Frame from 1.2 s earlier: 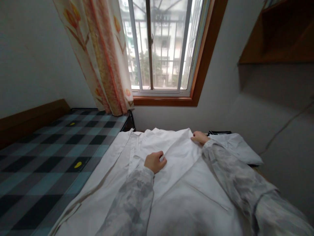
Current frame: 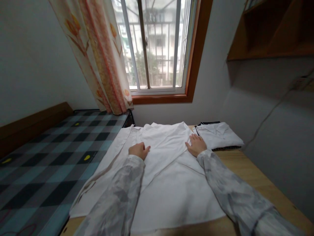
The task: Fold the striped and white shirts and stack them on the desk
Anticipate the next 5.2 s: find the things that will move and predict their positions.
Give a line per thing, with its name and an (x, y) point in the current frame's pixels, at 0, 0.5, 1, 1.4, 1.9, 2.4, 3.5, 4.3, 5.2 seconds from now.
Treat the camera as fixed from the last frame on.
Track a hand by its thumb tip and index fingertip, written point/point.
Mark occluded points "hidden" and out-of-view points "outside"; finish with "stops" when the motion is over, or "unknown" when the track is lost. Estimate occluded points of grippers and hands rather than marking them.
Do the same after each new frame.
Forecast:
white shirt: (172, 169) (173, 169) (171, 169) (172, 170) (172, 170) (172, 170) (168, 170) (179, 169) (171, 161)
left hand: (149, 146)/(144, 150) (141, 145)/(138, 147) (136, 148)/(132, 155) (135, 154)/(131, 159) (133, 152)/(132, 158) (137, 156)/(130, 162) unknown
right hand: (187, 142)/(189, 136) (201, 142)/(202, 144) (205, 150)/(206, 155) (207, 151)/(208, 154) (208, 151)/(209, 157) (205, 150)/(209, 155) (167, 169)/(162, 157) (175, 148)/(176, 146) (160, 122)/(162, 123)

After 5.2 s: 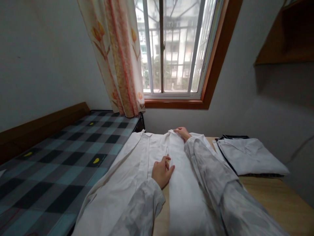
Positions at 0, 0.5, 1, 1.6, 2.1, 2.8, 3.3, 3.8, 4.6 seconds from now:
white shirt: (186, 177) (184, 177) (183, 177) (186, 176) (185, 177) (196, 186) (199, 195) (205, 191) (203, 194)
left hand: (174, 167)/(171, 161) (173, 168)/(172, 162) (172, 168)/(173, 162) (171, 168)/(173, 164) (171, 169)/(173, 166) (171, 167)/(173, 165) (171, 162)/(172, 161) (177, 168)/(170, 159) (177, 178)/(169, 168)

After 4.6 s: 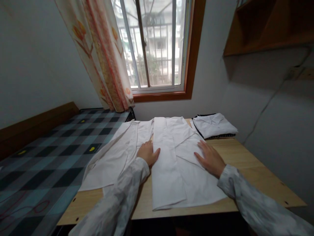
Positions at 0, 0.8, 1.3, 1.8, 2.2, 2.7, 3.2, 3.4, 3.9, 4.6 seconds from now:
white shirt: (179, 156) (175, 150) (176, 150) (170, 153) (173, 152) (174, 155) (172, 153) (173, 152) (169, 152) (166, 153)
left hand: (159, 148)/(154, 143) (157, 135)/(154, 131) (168, 148)/(169, 146) (176, 139)/(173, 147) (176, 146)/(174, 147) (176, 150)/(174, 150) (176, 152)/(173, 158) (174, 150)/(171, 155) (162, 142)/(156, 142) (150, 141)/(150, 142)
right hand: (195, 153)/(195, 144) (197, 141)/(195, 138) (192, 146)/(188, 142) (176, 151)/(171, 151) (187, 132)/(186, 130) (180, 124)/(182, 125) (168, 130)/(168, 127) (170, 131)/(170, 127) (166, 134)/(164, 134) (168, 137)/(166, 136)

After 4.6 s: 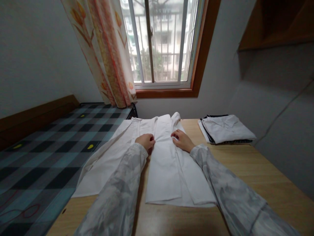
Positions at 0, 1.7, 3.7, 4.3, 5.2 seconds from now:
white shirt: (171, 156) (172, 158) (188, 152) stops
left hand: (154, 142)/(153, 143) (154, 161)/(150, 158) (148, 137)/(146, 137) (147, 154)/(148, 150) (149, 150)/(151, 150)
right hand: (174, 139)/(171, 137) (185, 137)/(186, 138) (245, 150)/(250, 146) (232, 136)/(220, 130) (224, 136)/(212, 129)

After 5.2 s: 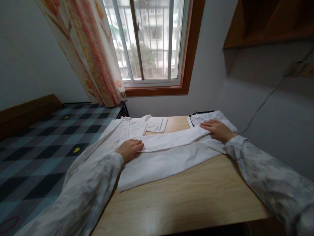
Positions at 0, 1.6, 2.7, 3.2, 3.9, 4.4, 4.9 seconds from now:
left hand: (139, 150)/(141, 150) (133, 137)/(129, 140) (136, 134)/(131, 138) (136, 141)/(130, 140) (156, 148)/(155, 148) (160, 145)/(158, 146) (158, 152)/(160, 142)
right hand: (210, 132)/(200, 126) (195, 129)/(198, 131) (189, 131)/(190, 127) (191, 130)/(193, 129) (208, 126)/(208, 125) (215, 118)/(223, 115) (196, 138)/(194, 131)

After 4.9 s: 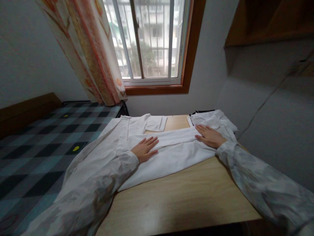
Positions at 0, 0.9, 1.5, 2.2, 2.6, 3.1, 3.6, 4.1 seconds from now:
white shirt: (177, 147) (177, 147) (178, 146) (177, 146) (179, 146) (179, 151) (184, 153) (180, 159)
left hand: (157, 151)/(160, 142) (141, 156)/(135, 157) (136, 152)/(128, 158) (134, 150)/(125, 156) (133, 150)/(126, 153) (135, 148)/(131, 146) (158, 159)/(159, 145) (159, 165)/(163, 150)
right hand: (195, 137)/(194, 130) (207, 149)/(210, 152) (218, 143)/(219, 146) (223, 140)/(231, 135) (231, 141)/(230, 145) (236, 144)/(240, 144) (217, 150)/(217, 138) (219, 145)/(216, 137)

